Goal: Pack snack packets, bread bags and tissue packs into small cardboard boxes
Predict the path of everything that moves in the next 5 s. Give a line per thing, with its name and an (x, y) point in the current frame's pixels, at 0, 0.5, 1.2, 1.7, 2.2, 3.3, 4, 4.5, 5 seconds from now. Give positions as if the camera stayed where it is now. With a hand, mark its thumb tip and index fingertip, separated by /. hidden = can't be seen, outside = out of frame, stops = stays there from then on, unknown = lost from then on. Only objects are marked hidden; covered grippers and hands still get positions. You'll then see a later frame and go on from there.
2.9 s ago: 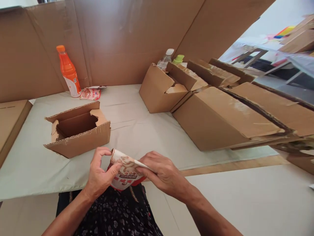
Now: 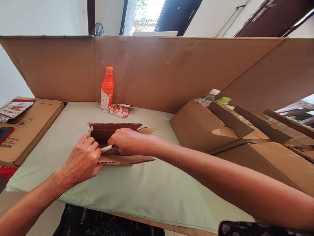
Three Squirrels snack bag: (109, 150) (116, 151) (125, 153) (125, 153) (125, 153) (125, 153) (125, 153) hidden hidden
small cardboard box: (118, 146) (120, 146) (122, 145) (122, 145) (124, 147) (119, 144) (125, 149) (119, 150) (117, 146)
pink snack packet: (119, 111) (119, 111) (119, 111) (118, 108) (127, 104) hidden (115, 144) hidden hidden
white and brown snack packet: (126, 106) (126, 106) (123, 103) (147, 116) (147, 116) (147, 116) (162, 102) (117, 135) (112, 143)
left hand: (101, 160)/(96, 158) (105, 160)/(111, 150) (110, 153)/(109, 158) (108, 155)/(109, 159) (104, 160)/(110, 162) (98, 160)/(104, 157) (102, 166)/(107, 160) (103, 164)/(106, 158) (102, 163)/(108, 154)
right hand: (120, 145)/(118, 152) (117, 154)/(115, 159) (124, 110)/(126, 106) (124, 116)/(123, 111) (127, 105)/(128, 105) unknown

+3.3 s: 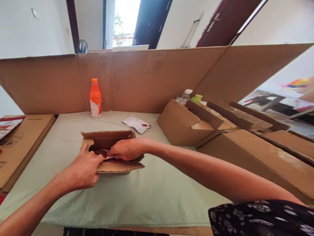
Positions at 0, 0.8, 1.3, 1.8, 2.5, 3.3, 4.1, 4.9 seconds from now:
small cardboard box: (112, 153) (119, 158) (113, 160) (111, 156) (109, 156) (105, 149) (238, 161) (233, 162)
white and brown snack packet: (136, 124) (148, 107) (109, 144) (106, 153) (105, 152) hidden hidden hidden
left hand: (94, 173)/(100, 169) (98, 179)/(103, 172) (99, 177)/(102, 169) (98, 175)/(104, 165) (90, 161)/(90, 152) (82, 161)/(86, 148) (215, 177)/(205, 154) outside/(188, 231)

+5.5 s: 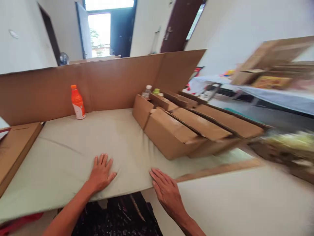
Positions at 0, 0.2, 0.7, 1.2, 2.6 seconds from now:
left hand: (115, 172)/(112, 159) (116, 184)/(118, 170) (119, 194)/(121, 180) (118, 199)/(121, 189) (158, 133)/(164, 135)
right hand: (153, 182)/(147, 172) (156, 183)/(148, 173) (166, 183)/(158, 177) (192, 141)/(201, 130) (169, 122)/(175, 125)

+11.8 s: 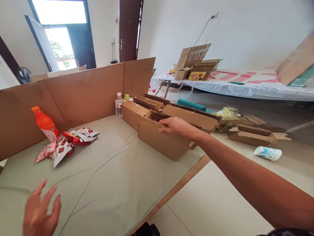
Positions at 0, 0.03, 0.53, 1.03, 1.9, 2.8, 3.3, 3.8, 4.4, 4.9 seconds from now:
small cardboard box: (164, 136) (162, 139) (132, 197) (134, 198) (89, 198) (10, 214) (6, 187) (2, 163) stops
bunch of white and red snack packets: hidden hidden (117, 193) (115, 196) (98, 128) (83, 165) stops
small cardboard box: (133, 113) (133, 113) (133, 113) (133, 113) (133, 113) (133, 113) (131, 117) (135, 130) (141, 188) (133, 194)
left hand: (55, 194)/(56, 188) (61, 194)/(63, 188) (103, 232)/(112, 231) (104, 235)/(112, 233) outside outside unknown
right hand: (158, 127)/(161, 130) (156, 130)/(159, 133) (134, 194)/(128, 192) (127, 192)/(121, 189) (102, 128)/(111, 132) (102, 175)/(98, 175) (135, 115)/(139, 108) (136, 126)/(136, 128) (150, 183)/(140, 178) (152, 185)/(141, 179)

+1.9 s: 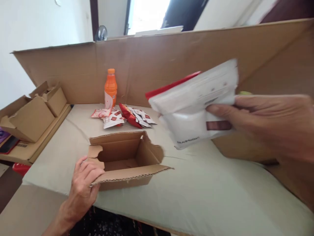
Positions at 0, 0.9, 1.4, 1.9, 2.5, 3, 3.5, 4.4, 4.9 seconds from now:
small cardboard box: (125, 161) (69, 133) (70, 117) (72, 99) stops
bunch of white and red snack packets: (196, 105) (130, 134) stops
small cardboard box: (258, 122) (258, 122) (245, 116) (245, 137) (242, 207) (227, 204) (197, 199) (170, 197) (134, 178)
purple tissue pack: hidden hidden hidden hidden (231, 211) (228, 207) (208, 208) (185, 201) hidden
left hand: (99, 173)/(106, 174) (64, 141)/(57, 144) unknown
right hand: (210, 106)/(210, 119) (149, 154)/(144, 151) (255, 116)/(278, 107) (247, 133)/(240, 135) (243, 209)/(217, 192) (241, 212)/(215, 193) (229, 225)/(197, 194) (205, 209)/(182, 189) unknown

